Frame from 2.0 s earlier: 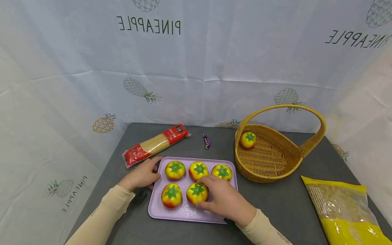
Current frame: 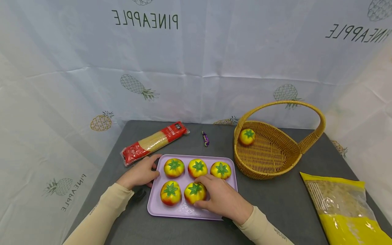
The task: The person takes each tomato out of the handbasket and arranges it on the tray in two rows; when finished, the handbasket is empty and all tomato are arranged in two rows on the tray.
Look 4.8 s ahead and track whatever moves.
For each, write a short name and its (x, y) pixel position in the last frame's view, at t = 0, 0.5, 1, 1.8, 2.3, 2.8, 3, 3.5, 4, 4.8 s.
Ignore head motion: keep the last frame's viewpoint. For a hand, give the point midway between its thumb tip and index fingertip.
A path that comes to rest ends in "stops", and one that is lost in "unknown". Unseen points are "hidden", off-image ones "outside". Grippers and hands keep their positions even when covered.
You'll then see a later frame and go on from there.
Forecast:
yellow-red tomato with green top: (247, 137) (247, 137) (247, 137) (247, 137) (247, 137) (248, 137) (248, 137) (248, 137) (251, 138) (248, 155)
right hand: (194, 198) (195, 197) (197, 196) (245, 154) (255, 136) (251, 135) (249, 136) (247, 137) (250, 137) (249, 156)

